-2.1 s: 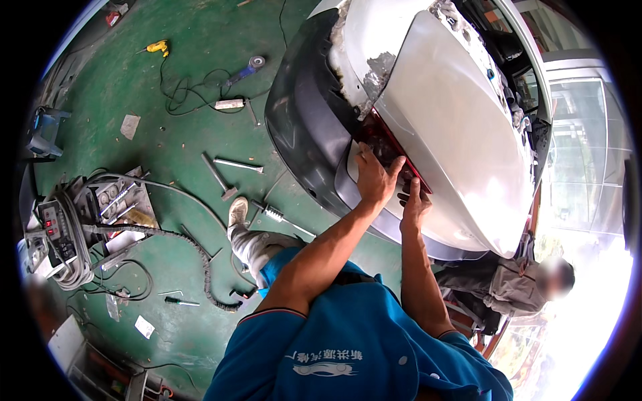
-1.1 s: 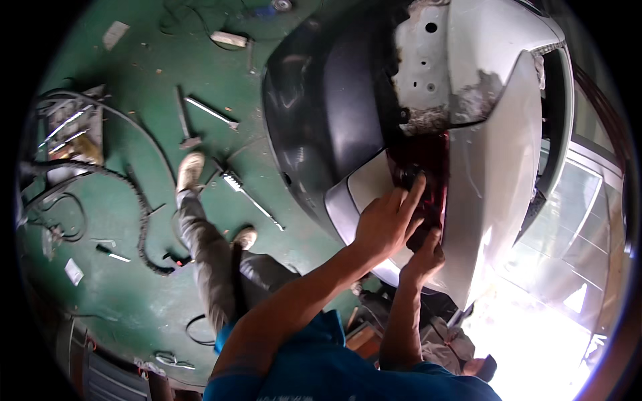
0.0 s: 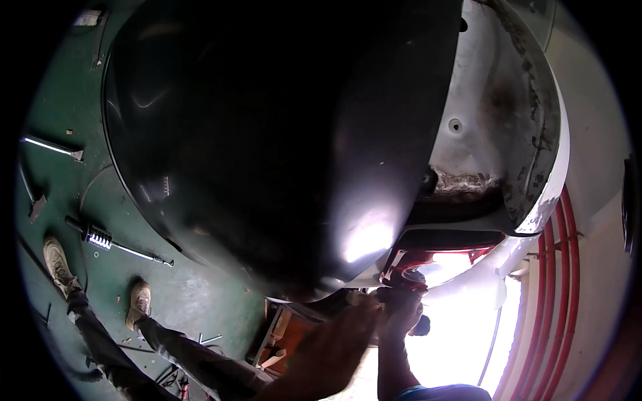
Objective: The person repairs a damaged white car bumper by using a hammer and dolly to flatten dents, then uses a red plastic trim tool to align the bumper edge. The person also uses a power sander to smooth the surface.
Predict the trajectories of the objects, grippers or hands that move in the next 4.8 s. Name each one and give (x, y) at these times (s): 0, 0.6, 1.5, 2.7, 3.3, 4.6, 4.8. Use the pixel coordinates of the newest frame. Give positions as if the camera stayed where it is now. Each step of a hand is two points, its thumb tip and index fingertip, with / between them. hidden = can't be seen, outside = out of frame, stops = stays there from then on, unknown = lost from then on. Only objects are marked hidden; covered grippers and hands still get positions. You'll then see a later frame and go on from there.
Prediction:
red tail light: (441, 256) (400, 255) (410, 261) (398, 248) (397, 249) (389, 249) (395, 244)
left hand: (342, 332)/(358, 309) (392, 302)/(416, 271) (392, 279)/(433, 252) (390, 273)/(425, 246) (381, 268)/(428, 244) (423, 234)/(418, 193) (419, 217)/(413, 177)
right hand: (424, 293)/(399, 282) (409, 288)/(385, 286) (370, 292)/(357, 290) (391, 272)/(361, 268) (395, 268)/(355, 268) (391, 267)/(350, 266) (403, 271)/(362, 269)

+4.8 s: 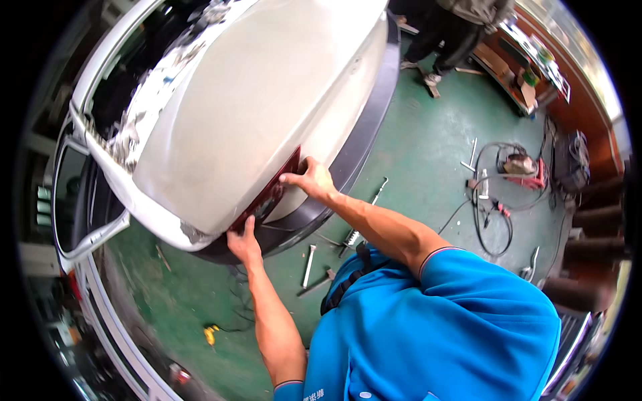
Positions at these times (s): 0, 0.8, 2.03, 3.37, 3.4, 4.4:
red tail light: (268, 195) (275, 192) (343, 245) (155, 53) (156, 52) (224, 19)
left hand: (249, 216)/(240, 214) (247, 217)/(231, 219) (337, 278)/(311, 270) (152, 81)/(144, 69) (156, 77)/(150, 64) (264, 92)/(259, 74)
right hand: (283, 178)/(301, 170) (283, 174)/(297, 160) (370, 202)/(366, 198) (245, 157)/(242, 145) (243, 156)/(241, 146) (243, 171)/(252, 161)

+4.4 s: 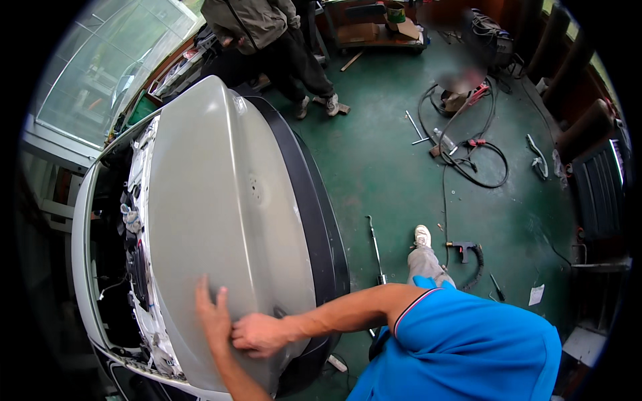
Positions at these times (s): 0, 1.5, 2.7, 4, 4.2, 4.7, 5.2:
left hand: (215, 294)/(201, 280) (222, 125)/(201, 117) (216, 102)/(190, 114) (493, 291)/(494, 295) (509, 353)/(514, 351) (493, 243)/(494, 243) (385, 394)/(383, 397)
right hand: (253, 357)/(252, 347) (401, 135)/(404, 139) (236, 114)/(226, 113) (434, 106)/(435, 105) (409, 159)/(411, 162) (374, 275)/(368, 274) (363, 360)/(360, 360)

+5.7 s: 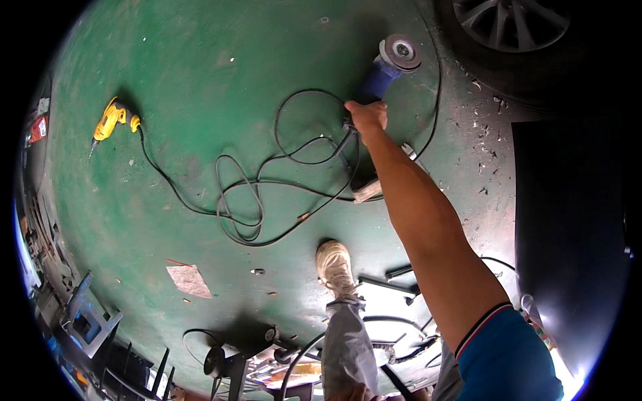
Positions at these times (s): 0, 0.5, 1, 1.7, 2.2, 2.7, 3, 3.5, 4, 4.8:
blue angle grinder: (379, 78) outside (552, 397) hidden (592, 345) (600, 313) (602, 308) (605, 300) (606, 297) (609, 294)
left hand: (372, 398)/(361, 385) (414, 400)/(412, 394) outside (571, 358)/(567, 348) (583, 347)/(584, 338) (596, 327)/(597, 315) (603, 309)/(601, 305) (606, 299)/(604, 297) (608, 296)/(606, 295) (610, 291)/(608, 290)
right hand: (349, 102)/(368, 111) outside/(435, 395) (525, 389)/(520, 385) (571, 359)/(569, 353) (592, 331)/(591, 325) (601, 315)/(601, 306) (602, 312)/(604, 305) (605, 304)/(606, 300) (607, 302)/(607, 298) (608, 297)/(609, 294)

